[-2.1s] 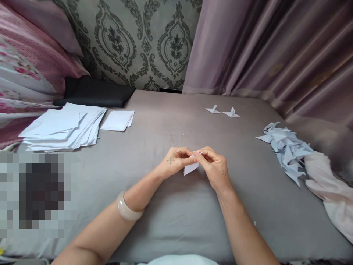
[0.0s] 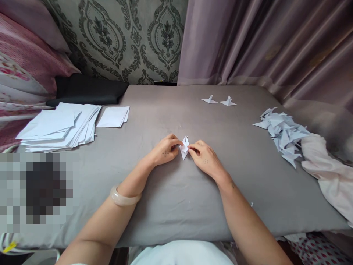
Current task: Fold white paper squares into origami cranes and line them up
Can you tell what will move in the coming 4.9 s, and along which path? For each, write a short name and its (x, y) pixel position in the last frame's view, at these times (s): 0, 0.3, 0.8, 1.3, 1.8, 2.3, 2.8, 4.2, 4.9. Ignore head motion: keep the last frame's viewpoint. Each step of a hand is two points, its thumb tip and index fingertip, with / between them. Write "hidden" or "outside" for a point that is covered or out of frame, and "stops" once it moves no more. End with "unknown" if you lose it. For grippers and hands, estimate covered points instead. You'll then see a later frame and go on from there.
left hand: (177, 149)/(185, 147) (180, 146)/(183, 147) (180, 144)/(181, 147) (181, 145)/(180, 148) (181, 145)/(186, 148) (173, 146)/(181, 149) (175, 147)/(184, 148) (185, 147)/(183, 147) (190, 145)/(186, 145)
right hand: (190, 149)/(186, 149) (191, 147)/(187, 149) (190, 145)/(188, 149) (189, 145)/(190, 149) (193, 145)/(193, 147) (192, 149)/(182, 147) (190, 151)/(181, 151) (192, 148)/(191, 146) (192, 147)/(191, 147)

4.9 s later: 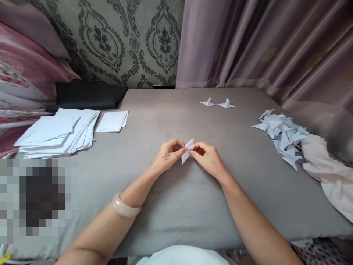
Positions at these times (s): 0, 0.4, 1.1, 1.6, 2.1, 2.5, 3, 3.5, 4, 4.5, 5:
left hand: (188, 149)/(185, 149) (191, 150)/(185, 139) (182, 146)/(185, 148) (180, 153)/(182, 156) (181, 150)/(181, 153) (181, 150)/(179, 153) (181, 151)/(179, 153) (180, 151)/(181, 149) (181, 155)/(185, 154) (172, 157)/(180, 156) (175, 158)/(185, 153)
right hand: (190, 151)/(190, 151) (190, 149)/(190, 145) (193, 146)/(189, 142) (191, 154)/(187, 155) (189, 150)/(190, 154) (188, 149)/(191, 154) (188, 150)/(191, 154) (188, 150)/(191, 153) (193, 151)/(186, 148) (190, 159)/(180, 155) (194, 159)/(182, 156)

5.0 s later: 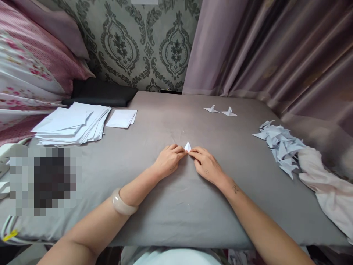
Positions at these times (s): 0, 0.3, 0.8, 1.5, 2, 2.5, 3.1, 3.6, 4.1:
white origami paper crane: (188, 148) (187, 149) (190, 150) (187, 150) (187, 154) stops
left hand: (179, 157)/(188, 153) (182, 153)/(187, 150) (184, 154)/(187, 152) (186, 153)/(186, 150) (185, 152)/(185, 147) (189, 156)/(189, 155) (187, 150)/(184, 153) (179, 149)/(185, 143) (191, 151)/(189, 150)
right hand: (196, 159)/(185, 155) (196, 157)/(188, 157) (193, 155)/(190, 153) (190, 161)/(186, 155) (190, 159)/(195, 154) (191, 158)/(189, 154) (193, 152)/(191, 153) (203, 152)/(197, 147) (199, 152)/(197, 150)

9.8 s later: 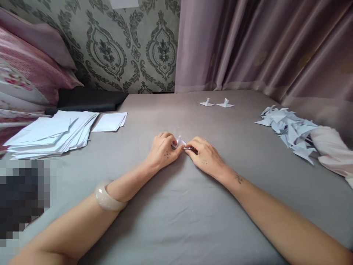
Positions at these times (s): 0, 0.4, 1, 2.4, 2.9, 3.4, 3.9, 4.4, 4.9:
white origami paper crane: (180, 144) (184, 145) (183, 149) stops
left hand: (182, 146)/(177, 147) (178, 151)/(180, 148) (181, 147)/(183, 147) (181, 145)/(184, 149) stops

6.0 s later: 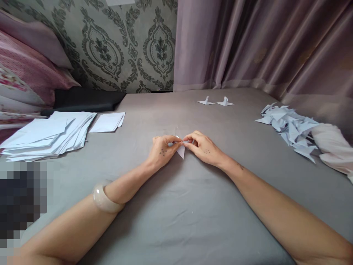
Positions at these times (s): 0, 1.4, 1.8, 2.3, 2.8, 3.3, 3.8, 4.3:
white origami paper crane: (181, 146) (179, 142) (176, 140) (175, 116) (192, 101) stops
left hand: (183, 143)/(184, 145) (180, 140)/(180, 140) (174, 143)/(172, 142) (172, 116)/(171, 120) (192, 100)/(188, 102) (191, 101)/(188, 103) (190, 101)/(185, 102) (189, 99)/(184, 103)
right hand: (185, 144)/(183, 144) (186, 138)/(182, 138) (188, 138)/(182, 135) (195, 131)/(192, 128) (196, 132)/(191, 129) (195, 134)/(189, 131) stops

